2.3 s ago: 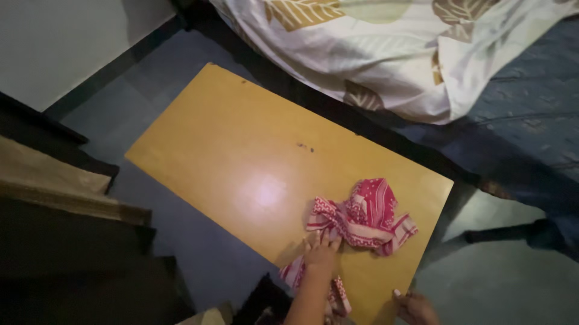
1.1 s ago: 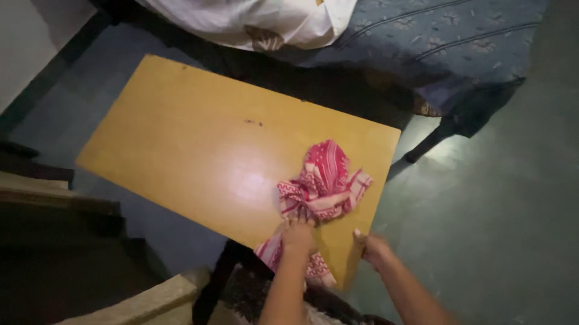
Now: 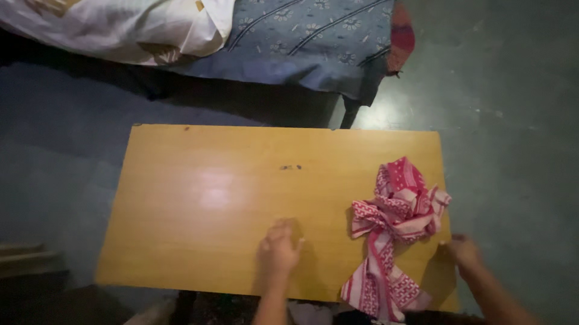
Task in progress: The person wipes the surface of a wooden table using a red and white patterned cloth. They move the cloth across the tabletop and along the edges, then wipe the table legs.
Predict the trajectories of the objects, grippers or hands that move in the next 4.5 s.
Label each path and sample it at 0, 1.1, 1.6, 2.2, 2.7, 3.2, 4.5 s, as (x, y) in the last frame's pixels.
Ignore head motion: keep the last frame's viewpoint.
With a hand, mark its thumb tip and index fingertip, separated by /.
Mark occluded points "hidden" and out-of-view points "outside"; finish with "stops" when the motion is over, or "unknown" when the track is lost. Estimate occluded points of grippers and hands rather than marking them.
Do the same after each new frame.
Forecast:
yellow wooden table: (280, 208) (340, 189) (340, 196) (375, 197) (428, 187) (474, 175) (497, 166)
left hand: (302, 239)/(288, 219) (184, 238)/(152, 252) (185, 248)/(160, 254) (216, 256)/(195, 256) (260, 255)/(243, 251) (305, 241)/(276, 232) (361, 253)/(312, 228)
right hand: (437, 237)/(448, 237) (307, 252)/(313, 213) (304, 252)/(305, 214) (352, 251)/(360, 216) (394, 258)/(426, 227) (419, 264)/(457, 238) (463, 257)/(501, 229)

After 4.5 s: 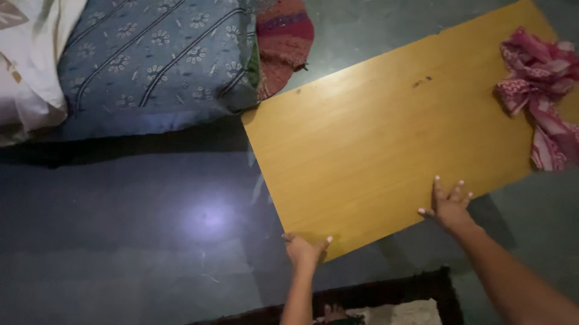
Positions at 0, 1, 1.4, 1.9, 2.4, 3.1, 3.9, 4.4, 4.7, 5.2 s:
yellow wooden table: (418, 123) (430, 112) (434, 105) (437, 102) (446, 106) stops
red and white patterned cloth: (541, 90) (541, 90) (541, 90) (541, 90) (541, 90) (551, 31) (369, 88) (397, 127) (445, 75) (365, 102)
left hand: (330, 242)/(282, 237) (352, 216)/(305, 207) (356, 213)/(306, 203) (356, 212)/(300, 205) (341, 204)/(296, 200) (315, 191)/(279, 192) (360, 199)/(313, 186) (353, 200)/(310, 189) (357, 201)/(313, 189) (355, 203)/(313, 192)
right hand: (416, 211)/(437, 176) (426, 209)/(437, 163) (430, 206)/(441, 160) (431, 200)/(446, 154) (468, 160)/(475, 131) (533, 51)/(546, 32) (354, 114)/(343, 100) (401, 161)/(389, 149) (423, 99)/(421, 84) (342, 125)/(333, 105)

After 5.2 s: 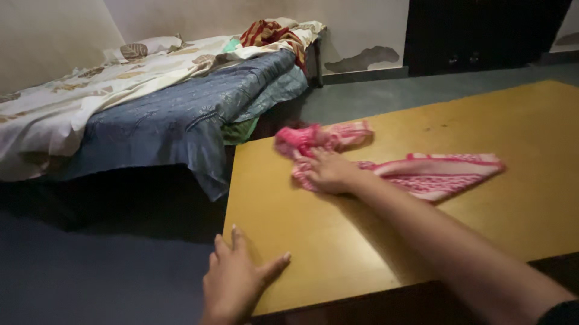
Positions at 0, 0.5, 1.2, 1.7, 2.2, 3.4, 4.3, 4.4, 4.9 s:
red and white patterned cloth: (339, 158) (321, 229) (306, 238) (407, 266) (574, 200) (463, 243) (476, 257) (454, 257) (390, 273)
left hand: (288, 260)/(231, 228) (283, 259)/(222, 217) (242, 228)/(217, 210) (243, 236)/(210, 224) (284, 250)/(244, 223) (280, 323)/(289, 241) (286, 320)/(290, 241) (292, 318)/(288, 240) (301, 317)/(294, 242)
right hand: (306, 173)/(300, 153) (300, 276)/(289, 251) (252, 272)/(245, 245) (357, 299)/(369, 276) (558, 228)/(577, 238) (451, 260)/(464, 250) (434, 253)/(455, 259) (414, 265)/(436, 270) (364, 276)/(375, 274)

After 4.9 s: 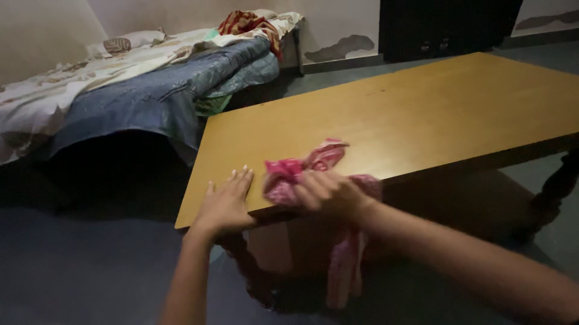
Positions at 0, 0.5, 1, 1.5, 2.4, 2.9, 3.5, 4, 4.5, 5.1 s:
red and white patterned cloth: (318, 185) (487, 132) (326, 173) (397, 157) (515, 91) (364, 115) (332, 163) (309, 115) (240, 187) (269, 179)
left hand: (253, 222)/(249, 171) (246, 215)/(249, 167) (250, 213)/(247, 165) (248, 210)/(247, 164) (248, 223)/(254, 170) (251, 211)/(249, 166) (245, 188)/(219, 155) (309, 148)/(312, 149) (159, 140)/(165, 137) (206, 172)/(199, 171)
right hand: (297, 185)/(307, 185) (463, 145)/(462, 134) (309, 178)/(303, 169) (392, 148)/(384, 136) (485, 99)/(490, 93) (344, 115)/(344, 108) (311, 160)/(305, 157) (285, 0)/outside (224, 215)/(222, 180) (280, 183)/(285, 179)

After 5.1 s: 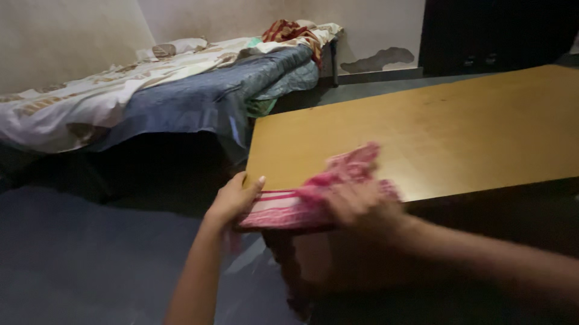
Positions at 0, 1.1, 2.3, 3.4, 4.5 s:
red and white patterned cloth: (326, 194) (337, 126) (352, 118) (308, 128) (326, 102)
left hand: (259, 181)/(250, 179) (257, 124)/(284, 131) (262, 157)/(266, 171) (266, 162)/(258, 173) (263, 165)/(253, 175)
right hand: (338, 200)/(342, 196) (335, 130)/(335, 125) (345, 135)/(348, 121) (299, 149)/(297, 136) (305, 98)/(309, 105)

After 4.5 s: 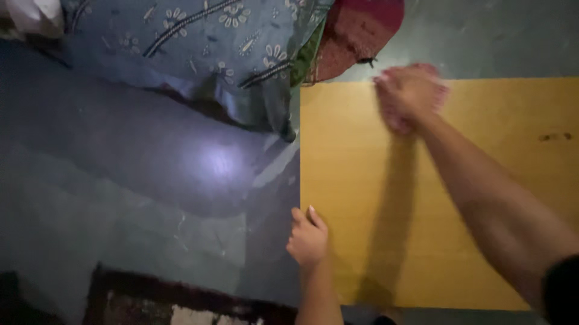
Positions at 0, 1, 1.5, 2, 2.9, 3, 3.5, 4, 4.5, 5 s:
red and white patterned cloth: (412, 95) (354, 99) (316, 175) (459, 199) (501, 210) (499, 187) (425, 255) (491, 177) (418, 238) (458, 155)
left hand: (311, 210)/(298, 216) (312, 208)/(300, 211) (305, 218)/(294, 213) (314, 224)/(289, 206) (312, 227)/(289, 208) (313, 228)/(289, 209) (316, 230)/(292, 211) (312, 224)/(291, 208) (315, 225)/(292, 206) (379, 186)/(349, 158)
right hand: (382, 77)/(382, 76) (322, 88)/(331, 84) (302, 209)/(293, 192) (443, 215)/(453, 191) (459, 239)/(489, 208) (449, 210)/(480, 188) (410, 281)/(412, 258) (470, 181)/(482, 171) (402, 257)/(408, 237) (432, 163)/(442, 154)

